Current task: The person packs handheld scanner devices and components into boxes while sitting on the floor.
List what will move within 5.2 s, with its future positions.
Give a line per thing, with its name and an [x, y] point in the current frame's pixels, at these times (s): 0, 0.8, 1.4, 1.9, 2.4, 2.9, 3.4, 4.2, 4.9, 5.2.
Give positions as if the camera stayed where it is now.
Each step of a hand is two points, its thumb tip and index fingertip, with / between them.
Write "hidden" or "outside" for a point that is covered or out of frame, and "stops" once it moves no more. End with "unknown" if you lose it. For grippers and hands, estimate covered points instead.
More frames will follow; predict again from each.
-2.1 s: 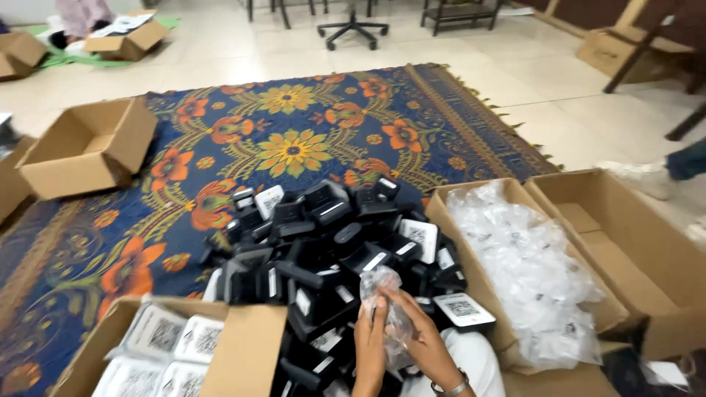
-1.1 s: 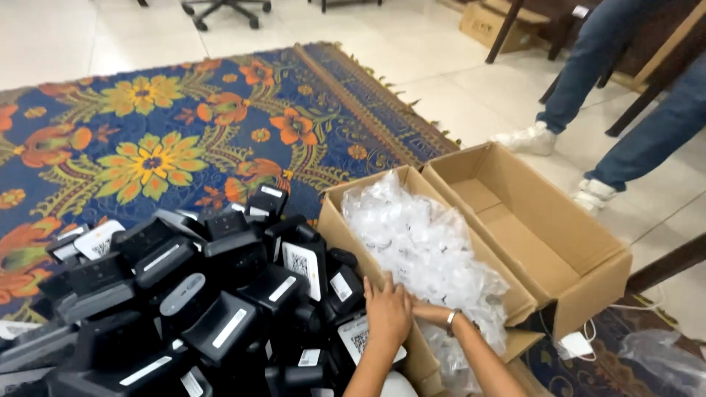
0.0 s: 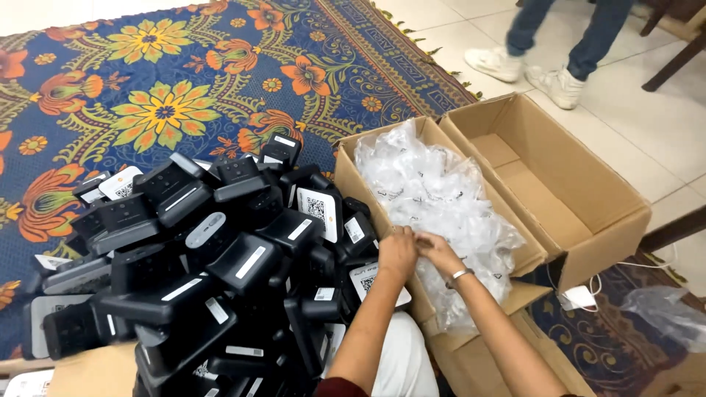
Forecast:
left hand: [412, 242]/[407, 236] outside outside outside outside outside outside outside outside outside
right hand: [413, 248]/[408, 242] outside outside outside outside/[187, 386] [301, 372]/[296, 343] outside/[260, 367] [280, 369]/[274, 374] outside/[264, 384] outside

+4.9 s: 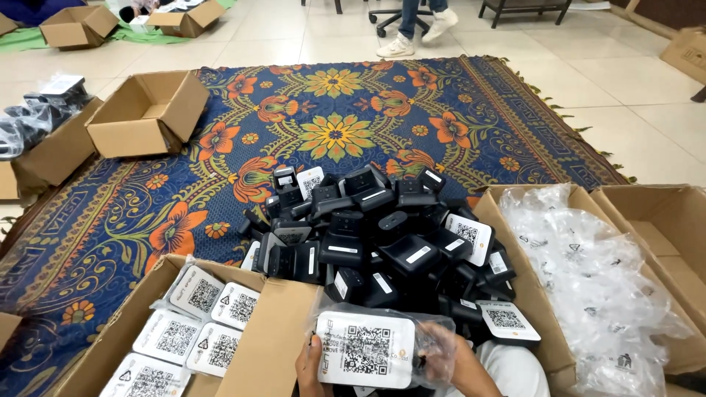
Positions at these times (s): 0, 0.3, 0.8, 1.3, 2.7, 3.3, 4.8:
black device with white QR face: [365, 348] [379, 358] [425, 284] [311, 248] hidden hidden hidden
clear plastic bag: [381, 345] [383, 354] [305, 310] [248, 314] [585, 273] [555, 283] hidden
left hand: [315, 340]/[326, 324] [316, 336]/[332, 341] [251, 359]/[265, 336] [234, 373]/[235, 354] [545, 296]/[541, 284] [532, 297]/[527, 288] outside
right hand: [424, 354]/[418, 327] [409, 362]/[407, 349] [450, 303]/[445, 292] [313, 242]/[303, 233] [570, 271]/[566, 259] [545, 293]/[536, 285] [214, 389]/[224, 383]

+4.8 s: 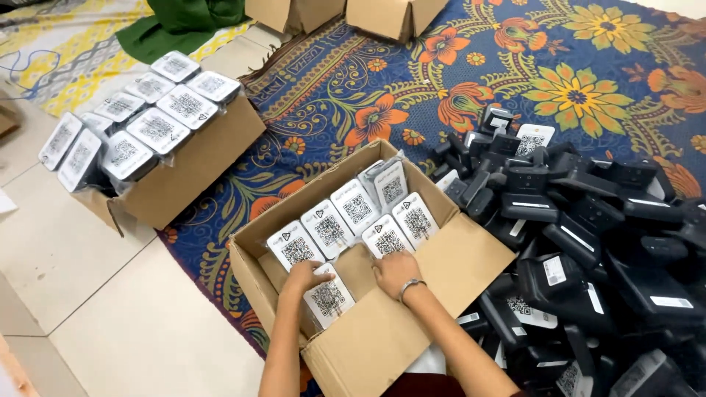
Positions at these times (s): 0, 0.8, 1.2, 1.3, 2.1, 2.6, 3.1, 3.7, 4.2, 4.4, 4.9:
black device with white QR face: [328, 296] [439, 260] [546, 323] [549, 328] [575, 370] outside outside outside outside stops
clear plastic bag: [327, 298] [443, 255] [578, 323] [581, 329] [613, 365] outside [691, 310] outside outside outside outside
left hand: [331, 277]/[319, 262] [435, 261]/[415, 235] [521, 289]/[524, 292] [530, 291]/[533, 297] [594, 315]/[582, 331] [651, 328]/[658, 346] [637, 287]/[631, 283] [647, 322]/[639, 297] outside outside outside
right hand: [375, 268]/[381, 269] [506, 308]/[502, 275] [679, 381]/[651, 349] [668, 387]/[638, 360] outside/[634, 373] outside outside outside outside outside outside

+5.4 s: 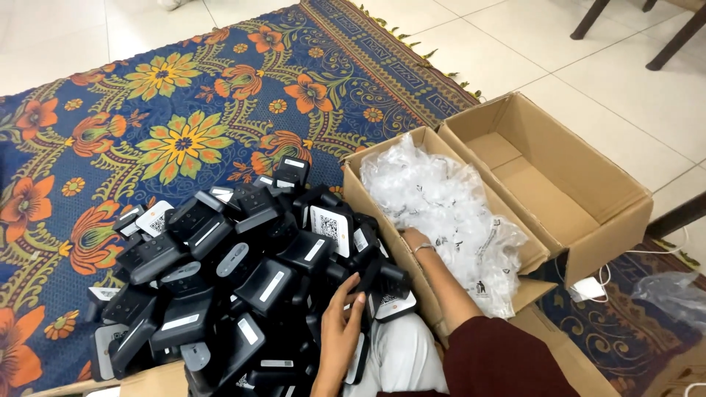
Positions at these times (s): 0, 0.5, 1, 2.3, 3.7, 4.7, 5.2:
black device with white QR face: outside outside outside outside outside [241, 389] [319, 266]
clear plastic bag: outside outside outside outside outside [247, 386] [197, 354]
left hand: [362, 297]/[355, 276] [322, 316]/[316, 293] outside outside outside outside/[204, 390] outside/[162, 376]
right hand: [399, 241]/[400, 237] [407, 247]/[394, 232] outside outside [250, 361]/[242, 359] [267, 387]/[271, 361] [345, 275]/[336, 269]

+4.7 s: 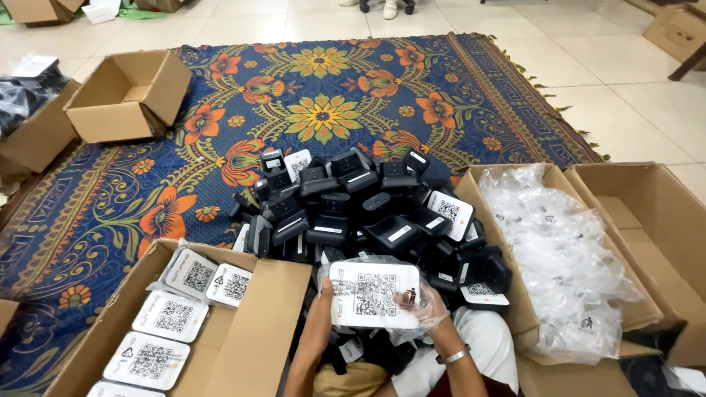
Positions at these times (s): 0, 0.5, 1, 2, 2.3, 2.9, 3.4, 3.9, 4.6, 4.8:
black device with white QR face: [375, 294] [461, 230] [445, 197] [451, 206] stops
clear plastic bag: [381, 294] [364, 250] [349, 247] [547, 235] [510, 244] [506, 253] hidden hidden hidden hidden
left hand: [323, 283]/[345, 285] [312, 266]/[329, 258] [301, 267]/[308, 247] [492, 267]/[483, 245] [480, 263]/[473, 247] [458, 265]/[452, 248] [426, 261]/[424, 244] [230, 299]/[224, 283] [238, 281]/[218, 277] [240, 288]/[221, 277]
right hand: [397, 302]/[397, 288] [488, 240]/[475, 237] [433, 208]/[446, 203] [540, 231]/[546, 217] [499, 237]/[492, 241] [491, 257]/[489, 252] [491, 238]/[491, 219] [254, 307]/[243, 298] [224, 328]/[233, 315] [223, 326]/[232, 314]

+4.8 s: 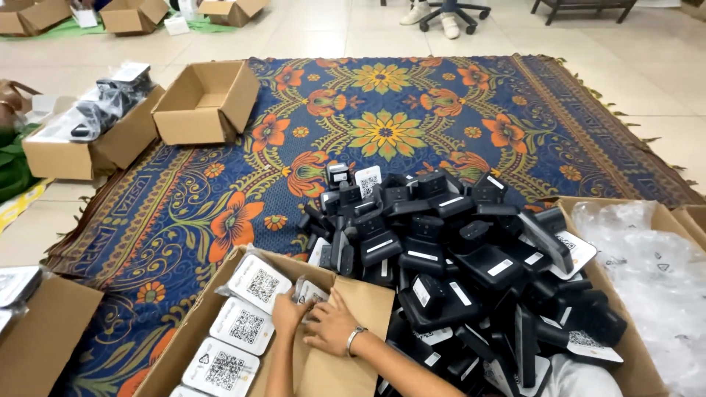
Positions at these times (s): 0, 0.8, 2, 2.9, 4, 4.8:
black device with white QR face: [310, 293] [347, 290] [466, 322] [494, 352] [454, 187] [451, 187]
clear plastic bag: [310, 293] [345, 284] [487, 321] [510, 352] [383, 288] [449, 291]
left hand: [312, 300]/[293, 287] [329, 295]/[309, 281] [417, 303]/[428, 308] [449, 308]/[460, 324] [350, 322]/[354, 302] [425, 293]/[432, 281]
right hand: [305, 340]/[311, 328] [376, 355]/[364, 328] [565, 313]/[551, 313] [523, 356]/[521, 343] [465, 219]/[469, 194] [479, 309]/[463, 263]

